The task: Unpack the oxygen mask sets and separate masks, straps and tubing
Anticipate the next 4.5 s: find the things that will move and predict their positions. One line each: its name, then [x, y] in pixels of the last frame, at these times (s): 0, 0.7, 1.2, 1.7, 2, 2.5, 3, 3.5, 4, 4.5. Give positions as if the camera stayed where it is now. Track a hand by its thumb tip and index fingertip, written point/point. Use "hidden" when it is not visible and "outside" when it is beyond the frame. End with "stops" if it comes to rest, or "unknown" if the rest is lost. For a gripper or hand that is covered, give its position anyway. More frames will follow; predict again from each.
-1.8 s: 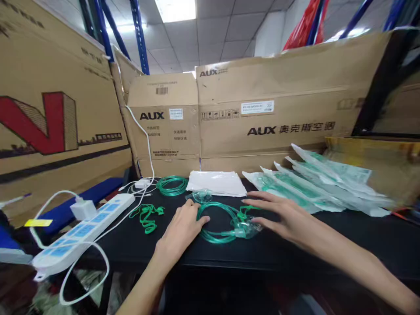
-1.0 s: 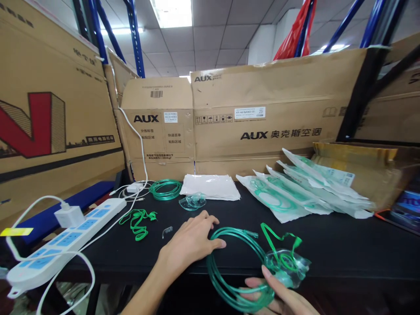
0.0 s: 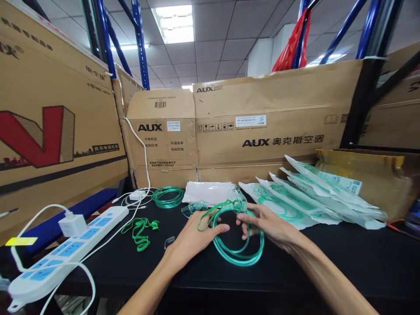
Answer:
coiled green tubing with oxygen mask and strap: [238, 229] [239, 230] [241, 239] [252, 238] [265, 232] [274, 241] [273, 240] [298, 223] [291, 247] [283, 271]
white and clear packaging pouch: [211, 192] [211, 192] [211, 192] [211, 192] [211, 192] [211, 192] [211, 192] [236, 210] [249, 226] [251, 214]
left hand: [229, 224]/[227, 220] [232, 225]/[227, 226] [225, 216]/[225, 230] [246, 227]/[245, 233] [261, 219]/[253, 226] unknown
right hand: [235, 214]/[240, 221] [240, 209]/[241, 219] [236, 212]/[235, 220] [239, 211]/[242, 212] [255, 211]/[260, 209] [266, 218]/[269, 215] [263, 216]/[268, 213] [277, 196]/[277, 190] unknown

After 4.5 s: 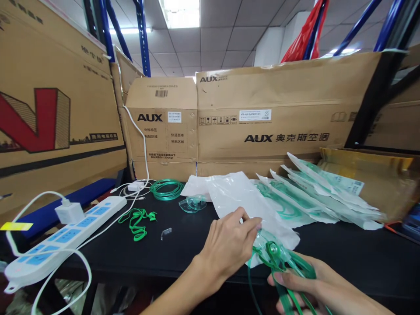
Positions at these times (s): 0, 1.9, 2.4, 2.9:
coiled green tubing with oxygen mask and strap: [279, 267] [270, 247] [261, 242] [255, 238]
white and clear packaging pouch: [251, 210] [258, 236] [270, 253] [261, 243]
left hand: [257, 226]/[264, 221] [285, 262]/[292, 261] outside/[298, 270] [261, 288]/[276, 272]

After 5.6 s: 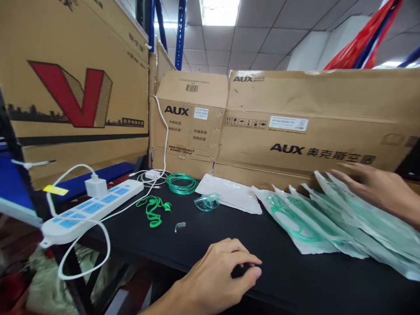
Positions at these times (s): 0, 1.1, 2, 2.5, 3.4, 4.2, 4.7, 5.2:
clear green oxygen mask: [207, 202] [234, 212] [224, 243] [229, 242] [232, 248] [232, 249] [219, 230] [184, 194]
left hand: [256, 272]/[263, 264] [194, 203]/[195, 196] [200, 228]/[201, 233] [201, 236]/[202, 244] [220, 245]/[222, 237] [223, 246]/[224, 239] [211, 215]/[211, 225] [173, 186]/[173, 196]

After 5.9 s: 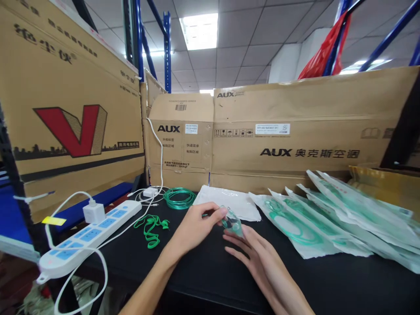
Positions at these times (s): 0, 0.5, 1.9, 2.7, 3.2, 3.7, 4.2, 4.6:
clear green oxygen mask: [231, 223] [234, 251] [234, 252] [234, 254] [235, 254] [234, 261] [233, 265] [232, 269]
small metal nose clip: [202, 241] [227, 242] [227, 244] [230, 248] [231, 249] [230, 255] [229, 256] [228, 259]
left hand: [227, 211]/[227, 225] [223, 243]/[228, 248] [223, 245]/[225, 247] [226, 250]/[227, 248] [227, 251]/[228, 254] [222, 246]/[231, 251] [223, 249]/[228, 265] [225, 252]/[226, 266]
right hand: [246, 226]/[233, 225] [234, 246]/[225, 236] [233, 248]/[231, 247] [234, 252]/[231, 248] [235, 255]/[232, 253] [241, 244]/[236, 253] [240, 245]/[234, 260] [239, 254]/[235, 263]

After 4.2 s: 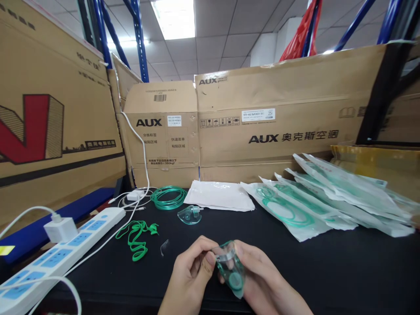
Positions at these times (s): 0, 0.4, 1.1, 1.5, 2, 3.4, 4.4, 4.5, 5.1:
clear green oxygen mask: [231, 267] [231, 272] [248, 274] [230, 242] [236, 247] [259, 247] [243, 249] [243, 249] [255, 242]
green elastic strap: [136, 229] [136, 229] [136, 229] [136, 229] [136, 229] [136, 229] [143, 229] [143, 227] [198, 224]
small metal nose clip: [226, 256] [225, 260] [236, 266] [221, 240] [226, 240] [259, 238] [242, 240] [241, 241] [253, 233]
left hand: [218, 250]/[226, 266] [221, 253]/[224, 267] [237, 268]/[242, 282] [223, 243]/[230, 244] [228, 247]/[224, 243] [251, 235]/[246, 239] [140, 222]/[142, 221] [138, 220]/[139, 221] [190, 210]/[193, 215]
right hand: [237, 243]/[231, 260] [237, 253]/[234, 263] [239, 245]/[237, 262] [225, 253]/[224, 230] [232, 253]/[227, 242] [262, 242]/[246, 232] [247, 246]/[233, 238] [247, 246]/[233, 239] [258, 238]/[245, 234]

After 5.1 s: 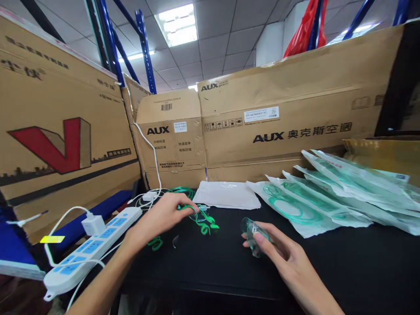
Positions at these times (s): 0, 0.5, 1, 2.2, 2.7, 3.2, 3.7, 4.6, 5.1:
clear green oxygen mask: [254, 236] [253, 239] [276, 233] [271, 238] [258, 233] [259, 235] [258, 239] [254, 240] [238, 233]
green elastic strap: [203, 220] [228, 247] [222, 242] [227, 225] [230, 225] [232, 226] [233, 225] [244, 238] [246, 232]
small metal nose clip: [253, 228] [246, 226] [271, 224] [266, 227] [255, 223] [257, 223] [251, 227] hidden hidden
left hand: [196, 208]/[199, 213] [218, 241]/[219, 241] [202, 238]/[201, 241] [253, 241]/[259, 245] [249, 237]/[254, 244] [249, 237]/[256, 247] [255, 242]/[259, 251] [257, 248]/[259, 236] [240, 241]/[244, 235]
right hand: [255, 233]/[246, 230] [248, 228]/[247, 238] [269, 223]/[272, 233] [267, 229]/[265, 237] [255, 229]/[253, 228] [255, 229]/[257, 229] [259, 229]/[251, 229] [259, 237]/[257, 243] [279, 230]/[279, 232]

